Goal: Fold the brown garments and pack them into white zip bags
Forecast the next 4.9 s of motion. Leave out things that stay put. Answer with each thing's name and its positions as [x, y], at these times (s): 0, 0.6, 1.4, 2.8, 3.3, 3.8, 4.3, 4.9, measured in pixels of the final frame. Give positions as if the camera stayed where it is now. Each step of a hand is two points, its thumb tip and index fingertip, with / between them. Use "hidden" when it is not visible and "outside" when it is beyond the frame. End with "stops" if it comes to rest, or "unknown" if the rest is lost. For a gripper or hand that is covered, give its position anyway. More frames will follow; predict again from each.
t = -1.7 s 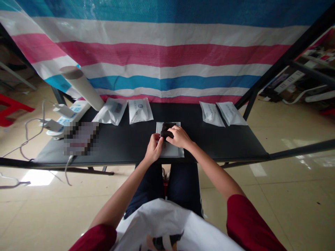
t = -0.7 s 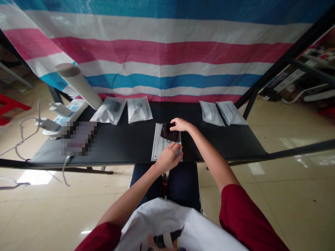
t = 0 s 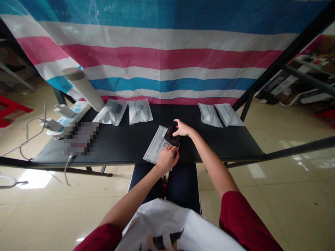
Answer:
brown garment: [172, 135] [183, 139] [173, 138] hidden hidden hidden hidden hidden
white zip bag: [160, 145] [156, 142] [159, 141] [162, 146] [164, 145] [218, 106] stops
left hand: [178, 153]/[177, 155] [170, 146]/[169, 149] [168, 141]/[167, 146] [176, 161]/[177, 163] [176, 159]/[177, 161] [164, 153]/[165, 154] [164, 154]/[164, 155] [150, 114]/[148, 111]
right hand: [173, 136]/[173, 122] [184, 134]/[179, 138] [170, 135]/[170, 134] [174, 144]/[180, 145] [170, 132]/[172, 131] [219, 112]/[220, 110] [220, 118]/[220, 117] [220, 131]/[216, 132]

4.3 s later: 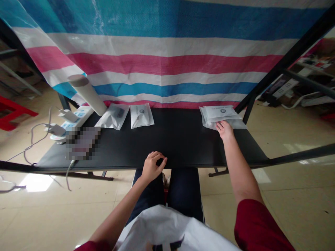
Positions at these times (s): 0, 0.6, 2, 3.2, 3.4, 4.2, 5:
white zip bag: [141, 115] [141, 116] [164, 152] stops
left hand: [166, 159]/[165, 160] [152, 119]/[150, 115] [171, 131]/[169, 127] [171, 131]/[171, 134] [172, 129]/[171, 131] [164, 146]/[161, 135] [165, 148]/[163, 136]
right hand: [222, 121]/[222, 121] [222, 135]/[218, 136] [179, 132]/[177, 134] [175, 162]/[174, 164] [176, 160]/[175, 161] [176, 145]/[175, 145] [167, 148]/[169, 148]

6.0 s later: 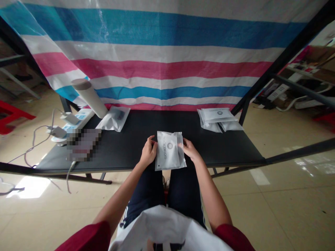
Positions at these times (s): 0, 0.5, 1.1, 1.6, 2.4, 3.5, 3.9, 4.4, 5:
brown garment: hidden [183, 144] [192, 141] [174, 141] [173, 141] [170, 145] [175, 145] [169, 144] [166, 144]
left hand: [156, 143]/[155, 137] [155, 144]/[154, 140] [154, 143]/[156, 141] [155, 145]/[156, 142] [181, 144]/[173, 144] [160, 141]/[157, 144] [173, 147]/[167, 144] [156, 140]/[152, 139] [144, 143]/[144, 131]
right hand: [177, 144]/[176, 141] [179, 143]/[178, 141] [196, 141]/[195, 139] [178, 140]/[176, 138] [181, 136]/[176, 141] [181, 143]/[184, 144] [181, 143]/[184, 144] [184, 143]/[187, 144] [184, 146]/[188, 147]

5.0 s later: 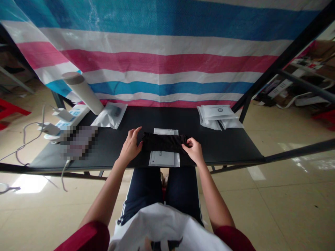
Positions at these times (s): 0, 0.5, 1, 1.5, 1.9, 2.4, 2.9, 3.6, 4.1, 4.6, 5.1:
brown garment: [164, 142] [167, 143] [165, 139] [166, 136] [166, 136] [166, 132] [165, 130] [163, 141] [166, 140] [159, 140] [161, 140]
left hand: [142, 141]/[141, 129] [145, 142]/[150, 133] [148, 128]/[148, 127] [151, 123]/[148, 123] [146, 142]/[147, 142] [147, 135]/[147, 132] [143, 137]/[144, 135] [142, 162]/[145, 160] [160, 134]/[157, 133] [126, 140]/[123, 141] [149, 142]/[143, 131]
right hand: [182, 144]/[187, 145] [184, 149]/[184, 140] [187, 129]/[187, 129] [183, 122]/[185, 122] [186, 136]/[188, 134] [185, 135]/[185, 134] [188, 134]/[189, 132] [190, 161]/[188, 156] [171, 138]/[172, 132] [179, 139]/[180, 133] [178, 140]/[180, 132]

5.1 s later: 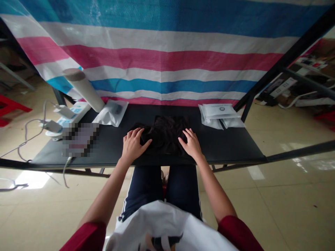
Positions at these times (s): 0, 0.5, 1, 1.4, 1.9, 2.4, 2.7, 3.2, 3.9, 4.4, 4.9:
brown garment: [162, 138] [162, 138] [161, 139] [160, 139] [171, 137] [171, 139] [170, 140] [167, 151] [167, 140] stops
left hand: [150, 140]/[144, 129] [150, 148]/[145, 134] [140, 141]/[138, 136] [132, 137]/[130, 138] [176, 137]/[174, 136] [173, 144]/[170, 135] [159, 157]/[160, 144] [142, 173]/[153, 159] [150, 140]/[145, 143] [150, 140]/[144, 137] [152, 137]/[148, 137]
right hand: [179, 139]/[181, 131] [181, 144]/[183, 134] [187, 140]/[186, 137] [184, 142]/[185, 138] [184, 143]/[185, 138] [184, 143]/[185, 137] [183, 149]/[183, 140] [192, 173]/[182, 161] [187, 143]/[189, 148] [186, 143]/[190, 140] [184, 139]/[187, 134]

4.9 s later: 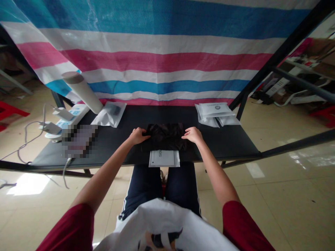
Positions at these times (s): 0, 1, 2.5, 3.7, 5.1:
brown garment: [165, 137] [165, 137] [164, 142] [164, 137] [165, 144]
left hand: [150, 136]/[146, 137] [150, 139]/[147, 130] [139, 142]/[142, 144] [150, 139]/[146, 136] [160, 169]/[163, 158]
right hand: [182, 138]/[184, 132] [179, 138]/[180, 132] [186, 139]/[184, 140] [182, 136]/[182, 135] [163, 128]/[167, 122]

